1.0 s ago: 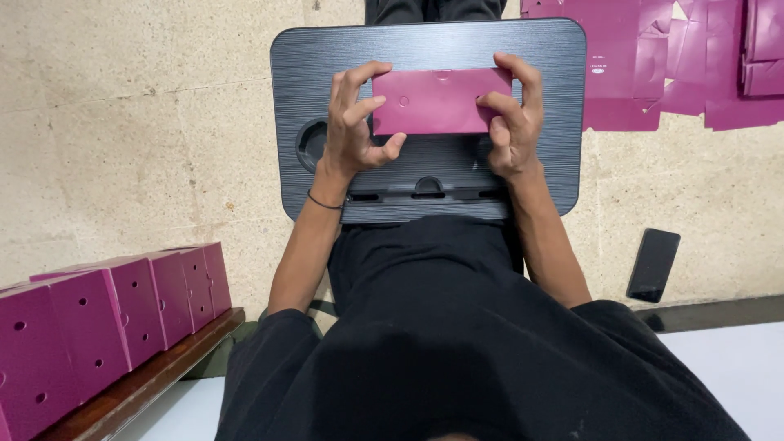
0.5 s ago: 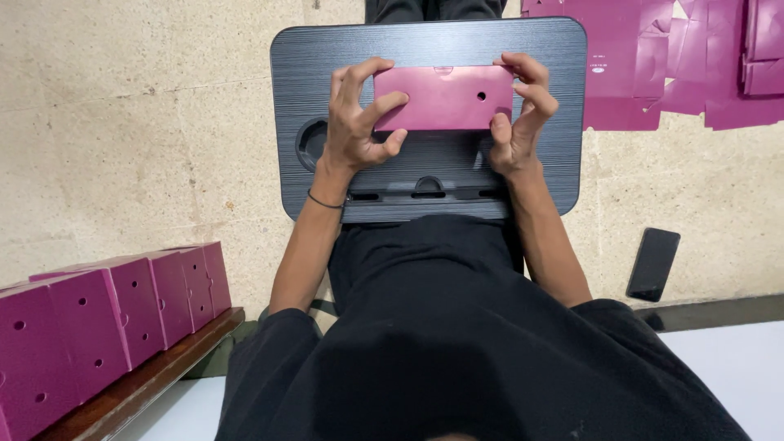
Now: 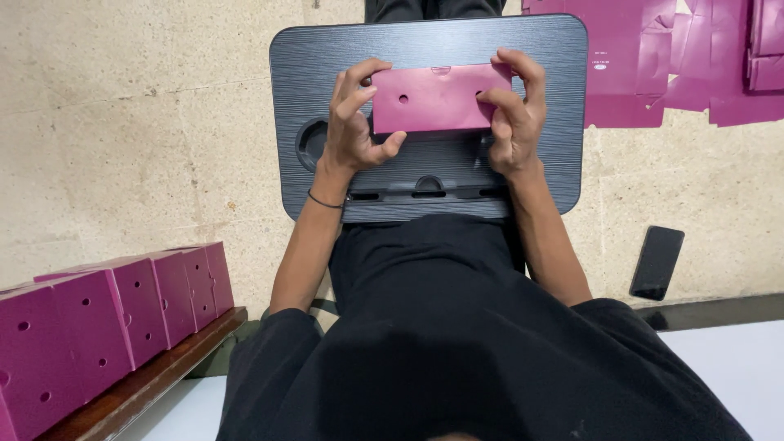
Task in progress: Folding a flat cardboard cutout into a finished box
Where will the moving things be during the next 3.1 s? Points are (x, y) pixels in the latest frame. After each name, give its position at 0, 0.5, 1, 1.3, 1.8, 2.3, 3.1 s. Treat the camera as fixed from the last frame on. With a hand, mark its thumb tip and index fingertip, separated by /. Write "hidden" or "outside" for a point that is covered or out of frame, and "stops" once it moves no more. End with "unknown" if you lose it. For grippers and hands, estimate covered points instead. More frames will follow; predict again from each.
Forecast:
magenta cardboard box: (442, 99) (442, 99) (440, 102) (439, 101) (439, 102) (453, 90) (439, 73)
left hand: (405, 130)/(374, 94) (405, 131)/(402, 98) (405, 135)/(403, 102) (401, 137)/(396, 98) (401, 135)/(381, 91) (431, 147)/(385, 45) (412, 130)/(356, 58)
right hand: (506, 121)/(480, 98) (505, 121)/(480, 97) (502, 115)/(477, 97) (503, 118)/(479, 96) (498, 107)/(503, 74) (536, 90)/(535, 53) (482, 88)/(498, 55)

